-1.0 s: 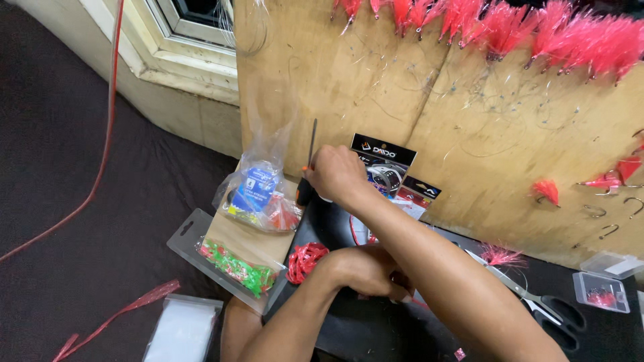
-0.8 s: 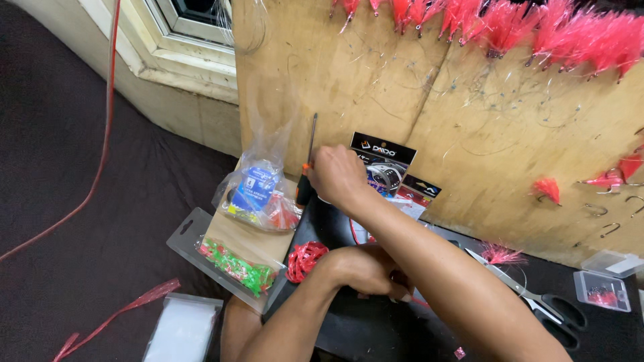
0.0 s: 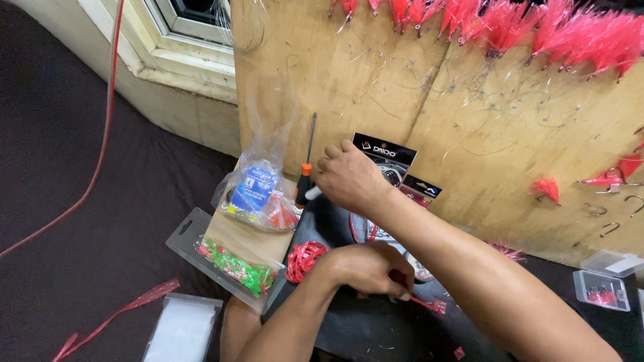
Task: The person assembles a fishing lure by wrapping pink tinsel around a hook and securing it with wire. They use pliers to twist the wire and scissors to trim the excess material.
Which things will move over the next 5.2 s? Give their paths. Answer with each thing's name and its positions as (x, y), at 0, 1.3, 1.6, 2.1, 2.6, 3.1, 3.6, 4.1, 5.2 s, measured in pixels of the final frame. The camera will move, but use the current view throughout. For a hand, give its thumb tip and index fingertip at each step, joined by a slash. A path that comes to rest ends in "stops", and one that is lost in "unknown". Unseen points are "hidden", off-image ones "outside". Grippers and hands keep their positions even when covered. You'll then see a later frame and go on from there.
small white glue bottle: (314, 192) (331, 193) stops
pink-red tinsel strand: (421, 301) (429, 297) (438, 239) (479, 240) (475, 249) (462, 258) (468, 257) (466, 261) (473, 268)
left hand: (401, 297)/(404, 300) (411, 300)/(414, 294) (425, 250)/(428, 246) (466, 245)/(470, 244) (471, 254)/(474, 252) (461, 264)/(462, 258) (455, 261)/(454, 261) (464, 270)/(470, 258) (467, 279)/(467, 276)
right hand: (324, 179)/(329, 184) (336, 194)/(342, 165) (428, 181)/(424, 178) (490, 252)/(487, 243) (485, 250)/(479, 249) (471, 256)/(470, 250) (479, 264)/(473, 249) (484, 262)/(479, 257) (489, 260)/(478, 257)

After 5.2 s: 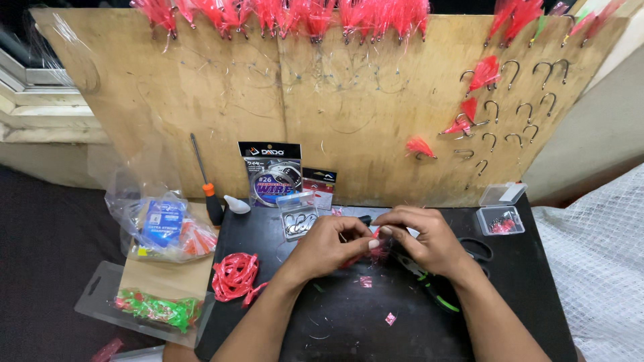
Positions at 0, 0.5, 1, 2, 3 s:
pink-red tinsel strand: (374, 237) (373, 239) (371, 248) (361, 225) (357, 225)
black-handled scissors: (473, 251) (473, 251) (473, 251) (473, 251) (446, 254)
left hand: (373, 249)/(373, 246) (376, 252)/(374, 248) (374, 245)/(374, 241) (364, 225)/(363, 220) (359, 216)/(359, 218)
right hand: (383, 226)/(373, 226) (378, 227)/(373, 223) (375, 232)/(371, 225) (359, 241)/(358, 242) (479, 276)/(481, 264)

